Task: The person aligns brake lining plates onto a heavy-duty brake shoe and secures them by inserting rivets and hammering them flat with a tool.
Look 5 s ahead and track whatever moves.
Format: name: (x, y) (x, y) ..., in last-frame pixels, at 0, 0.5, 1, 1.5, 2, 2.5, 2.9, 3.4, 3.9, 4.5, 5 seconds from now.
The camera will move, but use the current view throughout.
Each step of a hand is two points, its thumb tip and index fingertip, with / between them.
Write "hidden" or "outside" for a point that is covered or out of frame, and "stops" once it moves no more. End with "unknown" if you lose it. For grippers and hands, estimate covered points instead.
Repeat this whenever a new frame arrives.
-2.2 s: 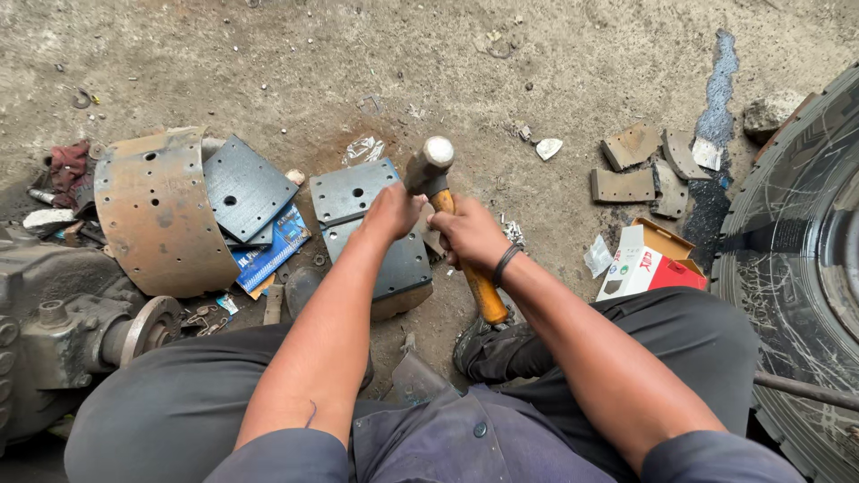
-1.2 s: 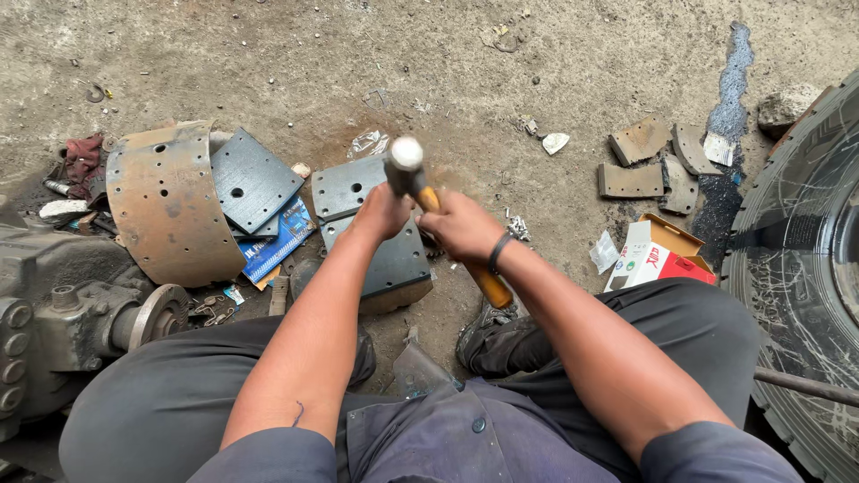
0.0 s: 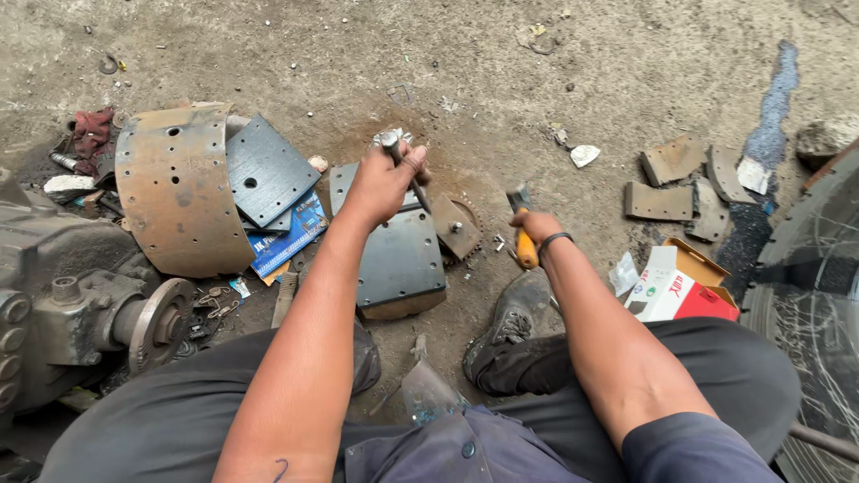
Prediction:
hammer with wooden handle: (523, 225) (525, 217) (530, 217) (530, 217) (530, 217) (530, 217) (530, 217) (530, 217) (529, 211) (495, 199) (440, 229)
steel rivet punch: (405, 172) (441, 291) (463, 316) stops
left hand: (422, 153)/(419, 173) (453, 296)/(443, 310) (472, 321)/(459, 316) (438, 270)/(436, 262) (401, 247)/(342, 203) (406, 246)/(347, 203) stops
right hand: (509, 220)/(514, 225) (534, 228)/(535, 216) (498, 240)/(499, 236) (491, 229)/(493, 223) (420, 224)/(419, 220) (423, 220)/(426, 219) (423, 220)/(431, 217) (423, 222)/(434, 217) (522, 220)/(540, 204) (478, 201)/(494, 206) (423, 226)/(444, 231)

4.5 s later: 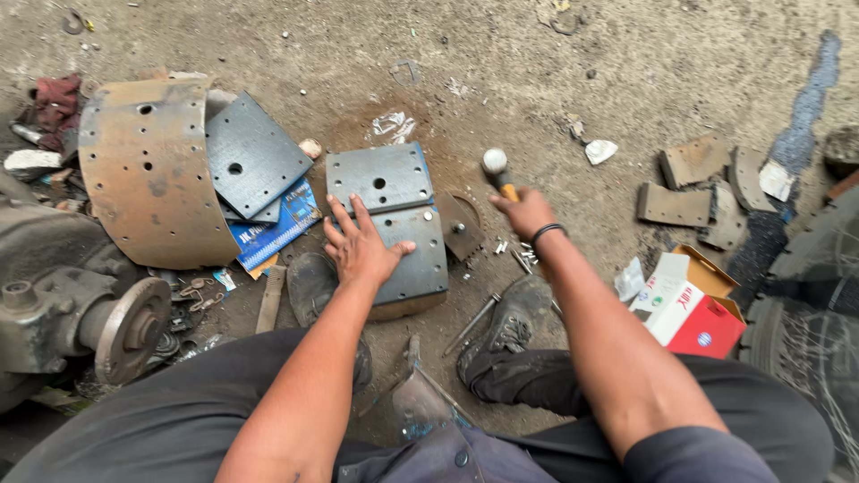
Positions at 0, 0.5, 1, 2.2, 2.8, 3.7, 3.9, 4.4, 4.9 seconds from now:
hammer with wooden handle: (511, 196) (451, 237) (469, 227) (456, 242) (515, 262) (523, 224) stops
steel rivet punch: (472, 322) (472, 322) (472, 322) (472, 322) (472, 322) (472, 322) (459, 339) (505, 269) (465, 244)
left hand: (413, 245)/(351, 194) (414, 245)/(352, 192) (417, 245)/(352, 193) (419, 245)/(355, 191) (437, 226)/(432, 217) (437, 254)/(406, 192) (431, 263)/(409, 190) (433, 265)/(387, 193) (431, 270)/(388, 195)
right hand: (493, 199)/(510, 203) (435, 230)/(457, 234) (458, 220)/(477, 223) (454, 234)/(477, 232) (496, 250)/(503, 261) (469, 314)/(473, 312) (467, 322)/(472, 320) (507, 276)/(506, 271) (483, 250)/(481, 247)

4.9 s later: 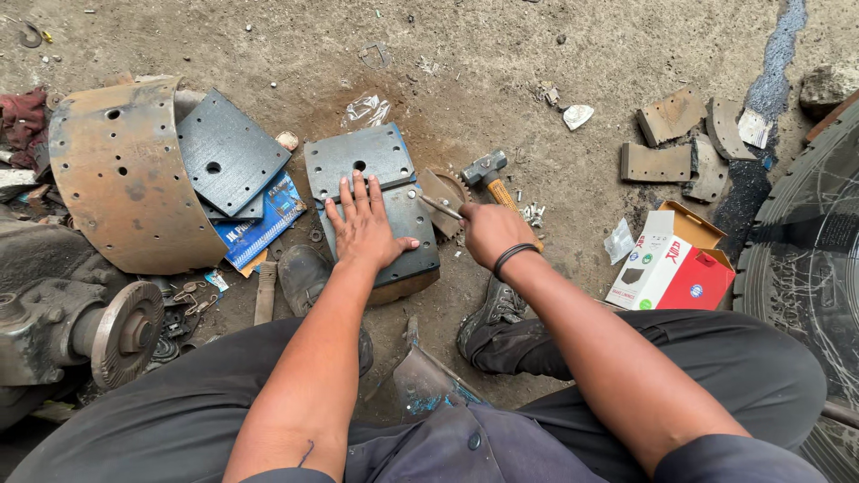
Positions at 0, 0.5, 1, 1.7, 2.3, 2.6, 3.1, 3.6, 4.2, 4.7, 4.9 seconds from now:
steel rivet punch: (444, 208) (431, 194) (440, 201) (436, 187) (475, 204) (455, 247) (453, 279) stops
green-handled screwdriver: (559, 289) (559, 289) (559, 289) (559, 289) (559, 289) (559, 289) (567, 266) (576, 241) (476, 206) (465, 217) (462, 222)
right hand: (465, 218)/(464, 217) (453, 206)/(455, 209) (465, 216)/(461, 212) (457, 186)/(460, 187) (481, 222)/(481, 230) (468, 268)/(472, 266) (553, 267)/(557, 265) (597, 254)/(603, 248) (503, 221)/(504, 218) (497, 236)/(499, 237) (489, 242)/(493, 242)

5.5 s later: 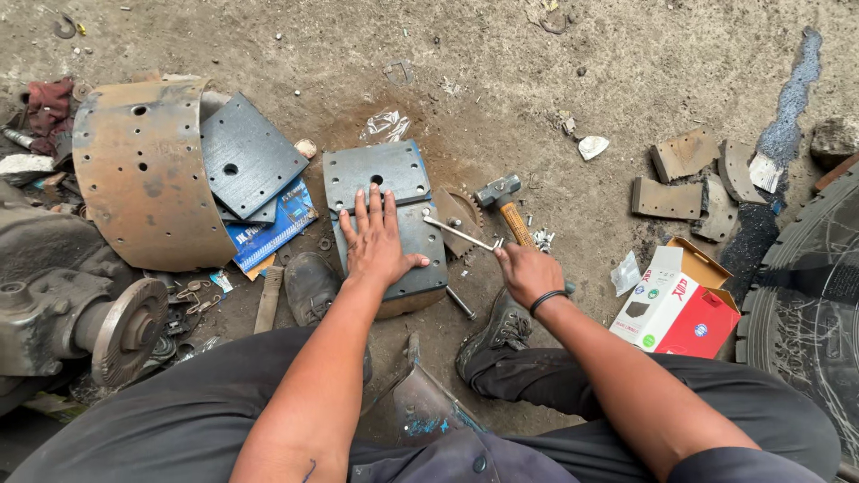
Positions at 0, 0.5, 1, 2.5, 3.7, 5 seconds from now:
green-handled screwdriver: (481, 244) (493, 224) (484, 230) (443, 256) (448, 241) (442, 217)
left hand: (427, 265)/(385, 191) (429, 264)/(386, 190) (428, 265)/(386, 190) (421, 263)/(387, 191) (421, 265)/(388, 191) (424, 214)/(420, 209)
right hand: (497, 252)/(510, 262) (505, 225)/(524, 236) (501, 237)/(516, 247) (451, 276)/(455, 289) (457, 267)/(463, 280) (447, 243)/(456, 251)

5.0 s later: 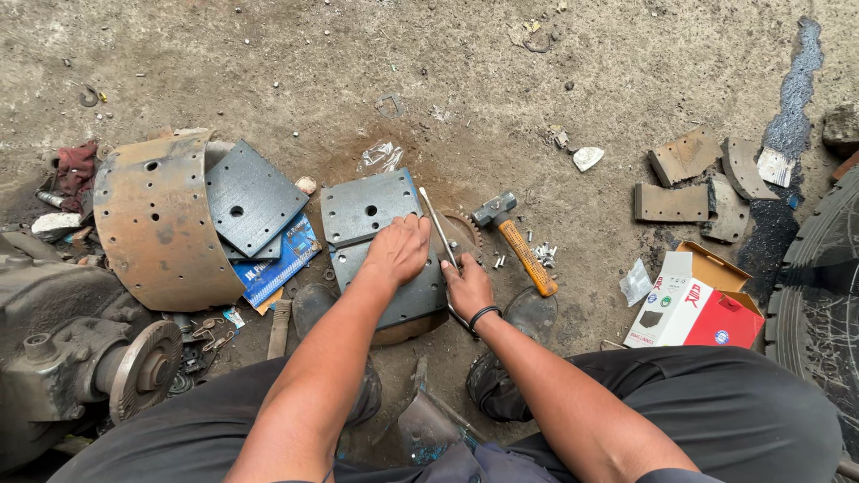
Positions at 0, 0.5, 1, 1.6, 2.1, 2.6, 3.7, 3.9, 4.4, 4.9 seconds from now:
hammer with wooden handle: (514, 240) (514, 240) (514, 240) (514, 240) (514, 240) (514, 240) (514, 240) (514, 240) (514, 240) (507, 224)
steel rivet punch: (461, 320) (461, 320) (461, 320) (461, 320) (461, 320) (451, 301) (438, 230) (435, 227) (425, 212) (422, 221)
green-handled screwdriver: (442, 239) (440, 237) (437, 240) (462, 231) (486, 262) (488, 287) stops
left hand: (420, 238)/(416, 233) (417, 233)/(408, 234) (402, 212)/(392, 225) (392, 225)/(392, 222) (387, 223)/(392, 219) (384, 220)/(389, 217) (409, 198)/(427, 186) (397, 196)/(406, 190) (447, 228)/(445, 209) (434, 227)/(438, 224)
right hand: (444, 263)/(455, 271) (438, 265)/(452, 271) (429, 270)/(447, 270) (471, 255)/(477, 266) (484, 290)/(493, 284) (458, 316)/(457, 309) (476, 242)/(459, 233) (462, 230)/(455, 227) (437, 208)/(436, 200) (515, 239)/(519, 228)

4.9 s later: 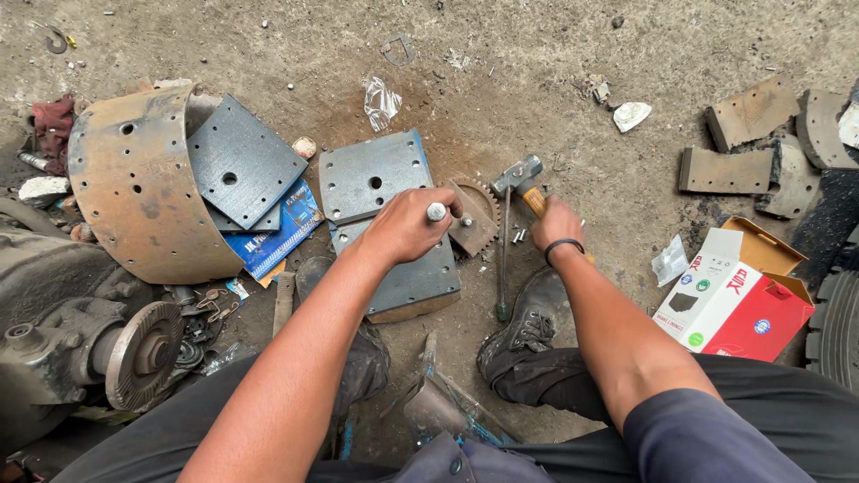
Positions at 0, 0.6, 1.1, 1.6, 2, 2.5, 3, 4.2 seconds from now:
hammer with wooden handle: (536, 201) (591, 308) (680, 346) (522, 252) (511, 271) (506, 296) (606, 247) (503, 270)
steel rivet punch: (434, 215) (446, 197) (451, 199) (449, 194) (458, 199) stops
left hand: (448, 217)/(454, 212) (453, 202)/(459, 206) (459, 203)/(459, 206) (456, 200)/(456, 202) (471, 205)/(471, 194) (471, 208)/(472, 210) (435, 257)/(422, 193) (439, 251)/(420, 187)
right hand: (543, 218)/(549, 205) (568, 351)/(540, 306) outside/(622, 398) (525, 236)/(510, 270) (501, 243)/(506, 287) (497, 264)/(507, 277) (586, 211)/(586, 226) (489, 248)/(496, 250)

